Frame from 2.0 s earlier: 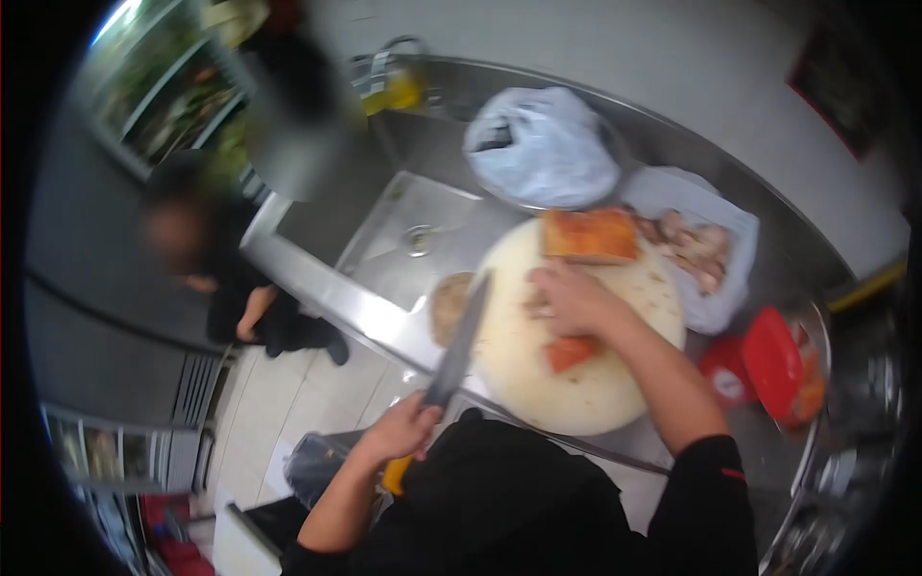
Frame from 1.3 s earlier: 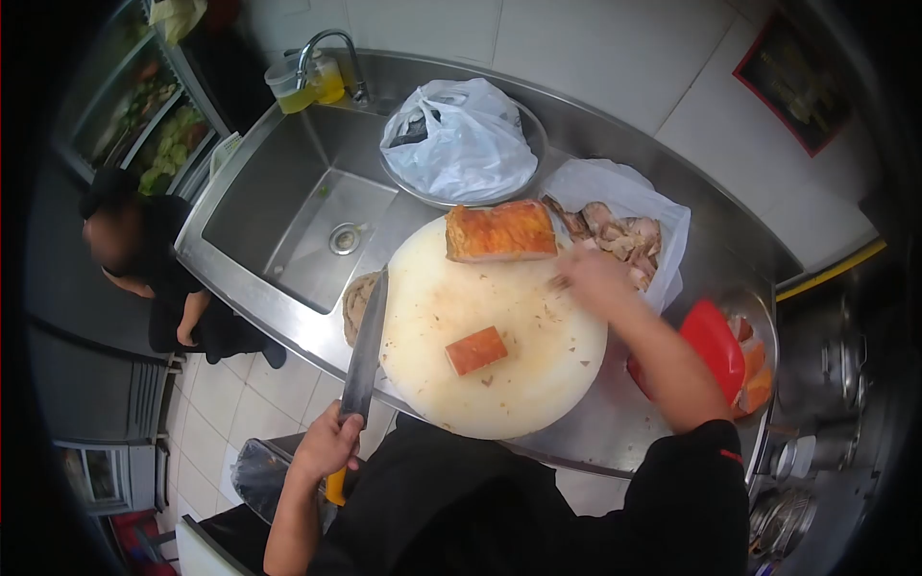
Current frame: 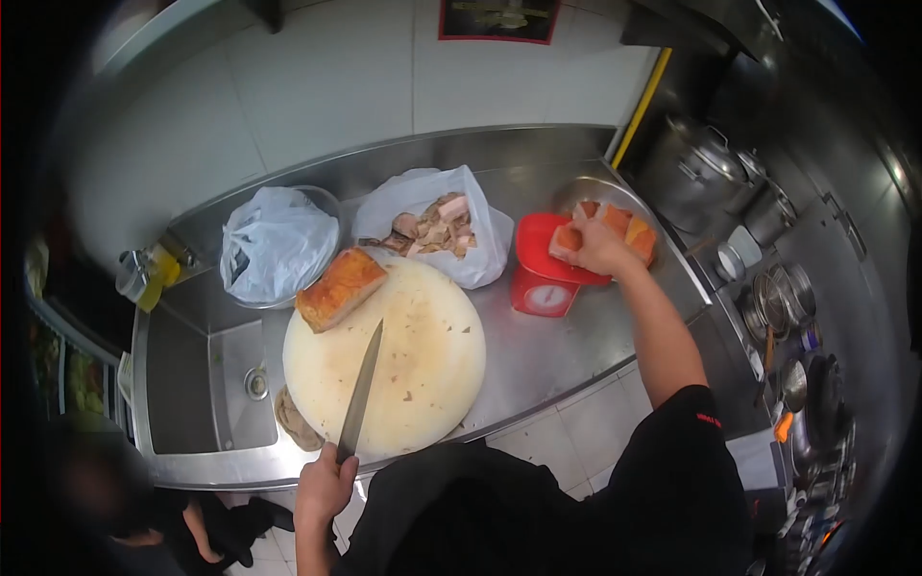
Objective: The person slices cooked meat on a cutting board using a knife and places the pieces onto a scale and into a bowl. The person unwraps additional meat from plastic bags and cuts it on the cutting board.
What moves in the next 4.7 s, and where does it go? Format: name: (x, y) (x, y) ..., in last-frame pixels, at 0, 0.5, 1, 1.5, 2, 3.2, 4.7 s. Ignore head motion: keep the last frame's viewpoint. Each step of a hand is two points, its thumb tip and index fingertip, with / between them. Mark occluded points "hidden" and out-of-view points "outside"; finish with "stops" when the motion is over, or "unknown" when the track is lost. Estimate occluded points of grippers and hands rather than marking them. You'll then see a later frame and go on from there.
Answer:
long knife with yellow handle: (356, 413) (352, 413) (354, 412) (353, 415) (347, 413) (351, 409) (389, 431)
small block of roast pork: (568, 243) (559, 257) (559, 258) (465, 278) (399, 351) (544, 260) (419, 392)
left hand: (354, 460)/(338, 463) (356, 462)/(338, 463) (356, 462)/(339, 464) (355, 463)/(337, 459) (347, 457)/(335, 456) (356, 458)/(340, 459) (391, 493)/(382, 488)
right hand: (560, 255)/(573, 221) (555, 274)/(565, 245) (557, 274)/(565, 238) (461, 269)/(456, 252) (399, 373)/(393, 337) (555, 237)/(533, 232) (403, 386)/(398, 373)

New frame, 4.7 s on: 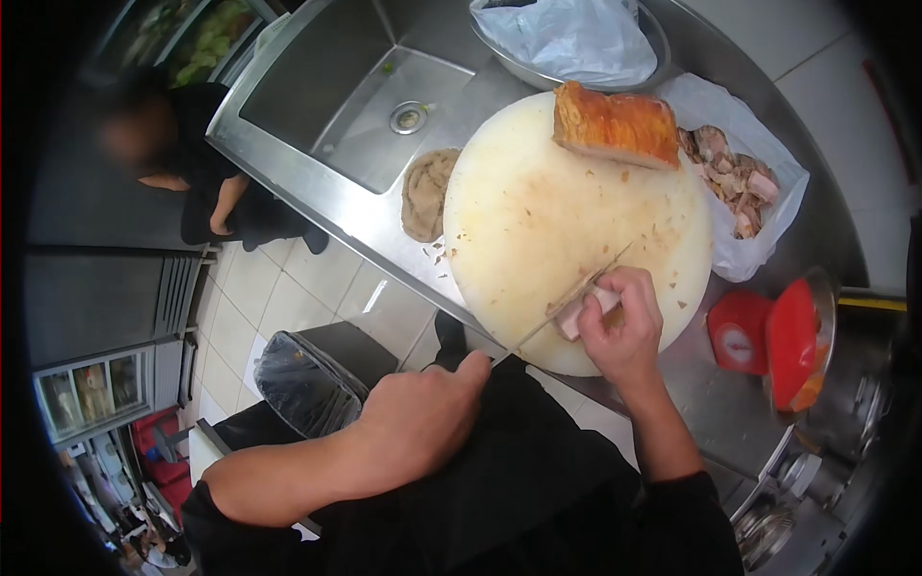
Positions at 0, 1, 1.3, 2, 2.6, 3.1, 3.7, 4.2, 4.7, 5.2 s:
long knife with yellow handle: (533, 333) (534, 289) (546, 304) (461, 335) (538, 279) (538, 272) (544, 275) (548, 285) (432, 241) (375, 199)
small block of roast pork: (588, 310) (839, 371) hidden hidden (765, 443) (756, 429) (835, 386) hidden hidden hidden
large slab of roast pork: (615, 127) (615, 127) (615, 127) (615, 127) (615, 127) (615, 127) (615, 127) (615, 127) (614, 124) (611, 183)
left hand: (463, 397)/(458, 381) (476, 341)/(459, 328) (483, 354)/(472, 339) (435, 368)/(431, 341) (469, 348)/(459, 311) (470, 352)/(466, 315) (487, 358)/(478, 311) (486, 358)/(480, 325) (390, 326)/(382, 312) (330, 265)/(326, 262)
right hand: (593, 299)/(606, 284) (838, 367)/(847, 379) (836, 359)/(854, 359) (507, 311)/(540, 302) (837, 401)/(844, 394) (736, 423)/(751, 421) (804, 385)/(827, 380) (862, 332)/(866, 323) (635, 193)/(660, 124) (611, 235)/(685, 169)

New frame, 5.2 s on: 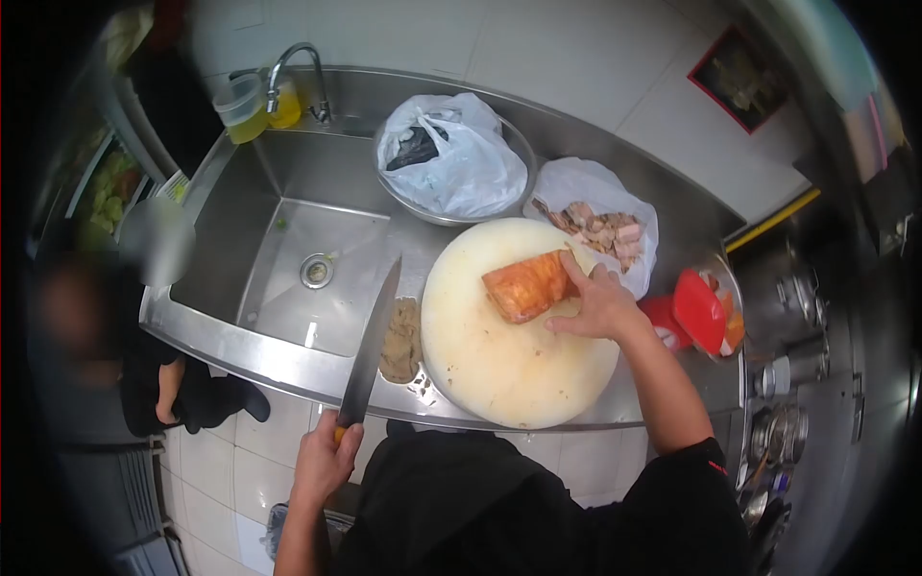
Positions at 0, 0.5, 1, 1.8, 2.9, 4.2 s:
long knife with yellow handle: (366, 363) (506, 300) (534, 296) (519, 331) (434, 344) (479, 307)
large slab of roast pork: (530, 285) (511, 310) (516, 315) (504, 312) (508, 296) (487, 324)
left hand: (354, 428)/(344, 427) (476, 356)/(468, 346) (510, 343)/(502, 336) (490, 394)/(476, 387) (418, 413)/(403, 404) (449, 375)/(442, 371)
right hand: (550, 323)/(577, 253) (525, 358)/(552, 298) (537, 365)/(561, 297) (522, 348)/(544, 311) (545, 316)/(565, 272) (492, 320)/(492, 302)

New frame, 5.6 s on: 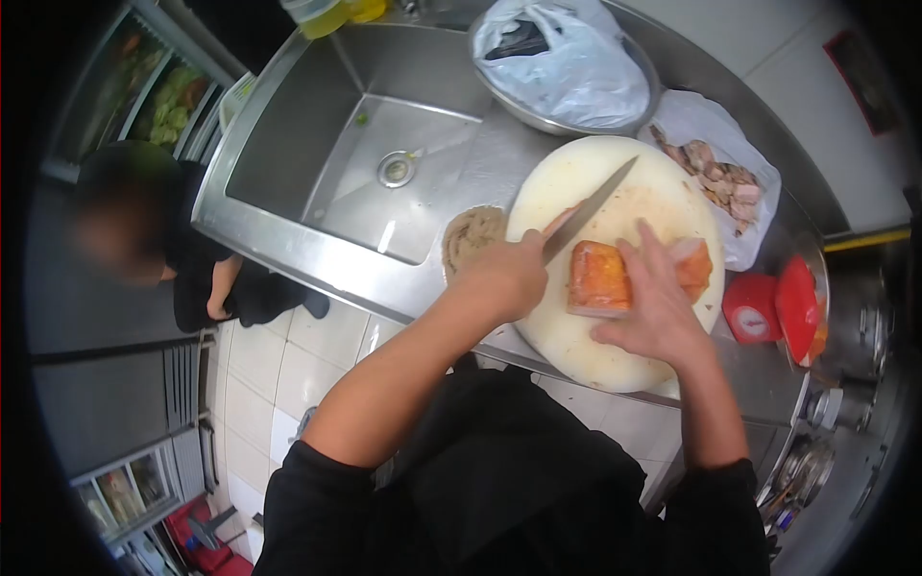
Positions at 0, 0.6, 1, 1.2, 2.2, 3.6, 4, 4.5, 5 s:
long knife with yellow handle: (569, 228) (591, 273) (532, 339) (575, 291) (552, 290) (536, 306) (538, 297) (539, 301) (602, 279)
large slab of roast pork: (599, 278) (612, 286) (610, 284) (609, 284) (612, 296) (612, 296) (615, 273) (623, 264) (614, 302)
left hand: (531, 262)/(522, 255) (520, 356)/(511, 340) (470, 419)/(459, 403) (509, 373)/(501, 357) (511, 333)/(513, 325) (492, 358)/(490, 339) (501, 354)/(498, 337) (506, 374)/(486, 358) (541, 350)/(533, 337)
right hand: (599, 320)/(621, 246) (602, 293)/(621, 269) (603, 289)/(616, 268) (604, 289)/(613, 268) (585, 234)/(573, 192) (706, 214)/(707, 162) (659, 292)/(648, 237) (682, 264)/(693, 224) (600, 346)/(645, 263)

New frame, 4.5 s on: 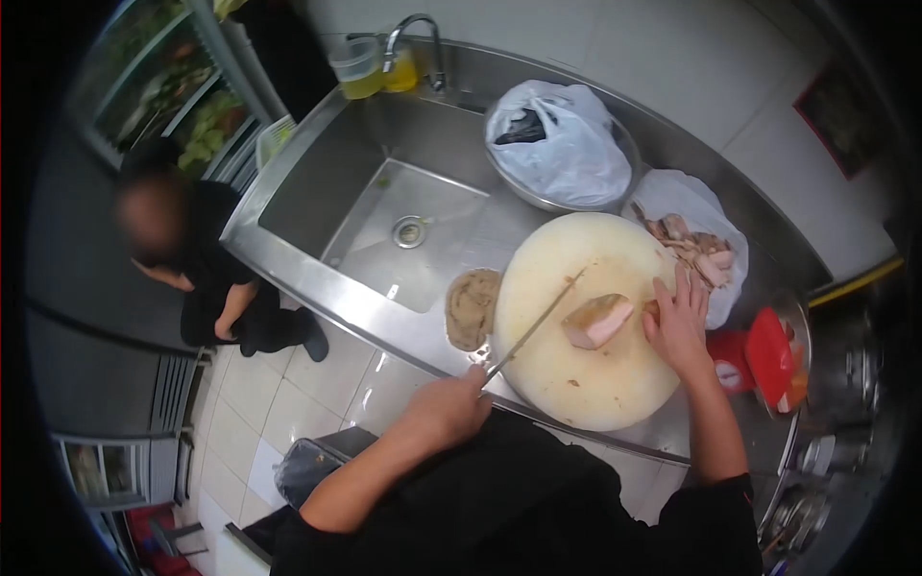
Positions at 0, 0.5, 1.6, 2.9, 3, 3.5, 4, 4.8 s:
long knife with yellow handle: (521, 341) (572, 323) (521, 374) (503, 305) (503, 301) (513, 311) (514, 318) (529, 308)
large slab of roast pork: (598, 320) (587, 350) (581, 351) (599, 363) stops
brown pork trimmings: hidden hidden (557, 336) (560, 274) (562, 276) (571, 283) (667, 231) hidden
left hand: (490, 399)/(474, 386) (520, 379)/(514, 369) (476, 429)/(471, 415) (479, 347)/(471, 342) (476, 349)/(469, 344) (487, 367)/(471, 362) (491, 372)/(468, 368) (495, 351)/(478, 342)
right hand: (650, 319)/(659, 283) (571, 381)/(610, 313) (567, 368)/(602, 328) (545, 317)/(547, 283) (557, 307)/(553, 280) (572, 289)/(573, 282) (669, 244)/(669, 235) (614, 344)/(630, 309)

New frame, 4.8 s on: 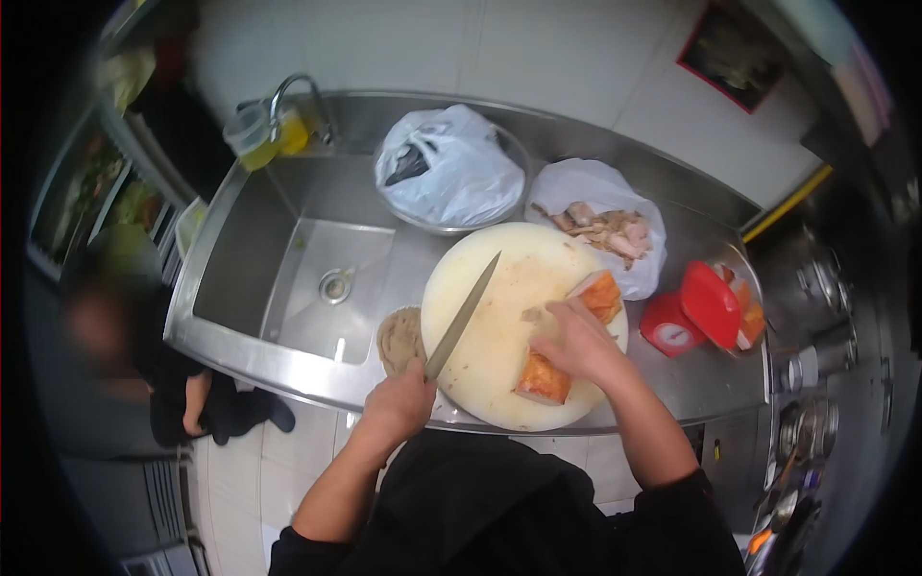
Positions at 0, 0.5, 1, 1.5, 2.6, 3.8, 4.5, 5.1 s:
long knife with yellow handle: (451, 336) (449, 335) (462, 328) (484, 324) (480, 321) (477, 358) (495, 337) (473, 400)
large slab of roast pork: (545, 376) (545, 376) (605, 324) (709, 292) (709, 298) (762, 332) hidden hidden
cut chunk of roast pork: (596, 297) (596, 297) (596, 297) (596, 297) (596, 297) (564, 310) (511, 352) (508, 353)
left hand: (431, 384)/(415, 380) (430, 384)/(414, 379) (438, 382)/(420, 374) (470, 370)/(452, 368) (466, 371)/(445, 367) (466, 407)/(448, 405) (477, 398)/(463, 396) (444, 469)/(434, 459)
right hand: (542, 346)/(549, 308) (586, 247)/(592, 228) (619, 315)/(578, 305) (713, 297)/(728, 269) (706, 310)/(727, 284) (581, 318)/(587, 285) (510, 381)/(529, 334) (507, 377)/(525, 337)

